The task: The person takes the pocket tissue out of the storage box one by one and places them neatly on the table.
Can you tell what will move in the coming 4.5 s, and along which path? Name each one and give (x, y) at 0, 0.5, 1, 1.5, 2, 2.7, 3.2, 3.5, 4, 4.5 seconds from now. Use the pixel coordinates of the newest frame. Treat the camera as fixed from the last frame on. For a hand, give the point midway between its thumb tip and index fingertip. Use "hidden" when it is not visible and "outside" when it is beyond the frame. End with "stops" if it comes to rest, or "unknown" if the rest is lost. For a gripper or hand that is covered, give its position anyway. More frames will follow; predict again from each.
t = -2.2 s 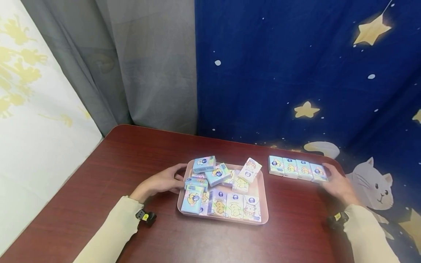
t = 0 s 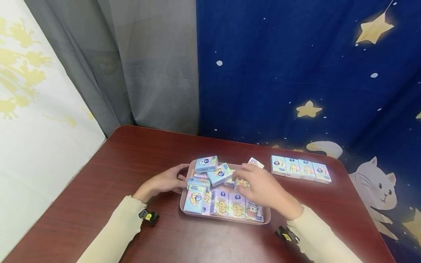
blue pocket tissue pack: (195, 199) (195, 199) (194, 202) (197, 201) (206, 186) (223, 192) (230, 194) (234, 195) (245, 190) (257, 186)
right hand: (231, 184) (198, 194) (190, 198) (193, 196) (199, 188) (215, 193) (222, 198) (226, 198) (236, 193) (247, 189)

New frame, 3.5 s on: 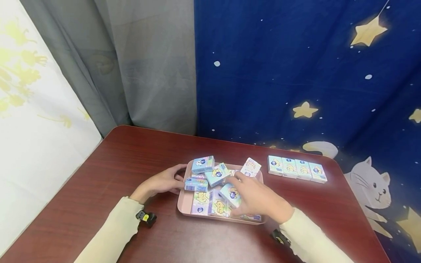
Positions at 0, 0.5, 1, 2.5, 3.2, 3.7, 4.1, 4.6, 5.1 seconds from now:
blue pocket tissue pack: (232, 195) (242, 190) (254, 186) (275, 183) (277, 184) (276, 183) (277, 182) stops
right hand: (223, 198) (234, 193) (244, 189) (272, 184) (274, 188) (274, 188) (275, 187) (275, 186) (261, 178)

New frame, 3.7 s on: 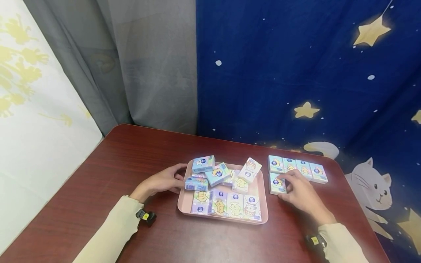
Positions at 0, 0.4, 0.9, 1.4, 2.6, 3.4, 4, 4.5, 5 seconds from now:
blue pocket tissue pack: (218, 174) (218, 174) (218, 174) (218, 174) (217, 174) (220, 180) (222, 186) (224, 187) (228, 187)
right hand: (275, 188) (275, 187) (275, 186) (261, 178) (216, 175) (222, 177) (221, 184) (221, 186) (226, 187)

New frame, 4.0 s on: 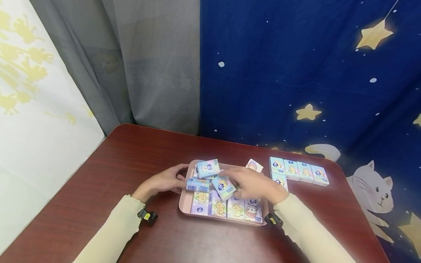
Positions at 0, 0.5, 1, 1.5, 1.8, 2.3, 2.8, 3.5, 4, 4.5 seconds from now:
blue pocket tissue pack: (224, 187) (225, 187) (229, 188) (236, 185) (244, 184) (257, 184) (272, 185) (286, 186) (294, 186) (298, 186)
right hand: (222, 184) (223, 186) (227, 188) (234, 186) (242, 186) (256, 186) (271, 186) (286, 186) (293, 187) (296, 187)

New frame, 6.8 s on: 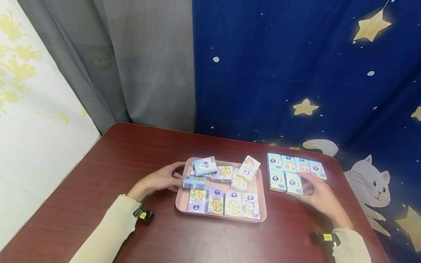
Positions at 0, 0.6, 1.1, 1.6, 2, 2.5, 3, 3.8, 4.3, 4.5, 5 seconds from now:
right hand: (293, 186) (293, 186) (293, 185) (293, 185) (293, 185) (293, 185) (293, 185) (268, 179) (232, 168) (220, 164) (202, 164)

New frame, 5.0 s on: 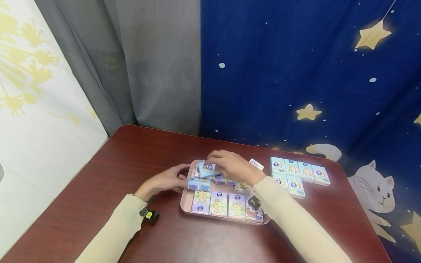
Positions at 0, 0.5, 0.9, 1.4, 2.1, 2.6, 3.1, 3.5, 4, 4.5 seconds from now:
blue pocket tissue pack: (209, 169) (209, 171) (209, 173) (211, 173) (223, 174) (239, 170) (268, 168) (285, 174) (305, 180) (314, 185)
right hand: (206, 166) (203, 166) (203, 169) (206, 170) (219, 171) (237, 167) (267, 165) (286, 172) (305, 178) (314, 182)

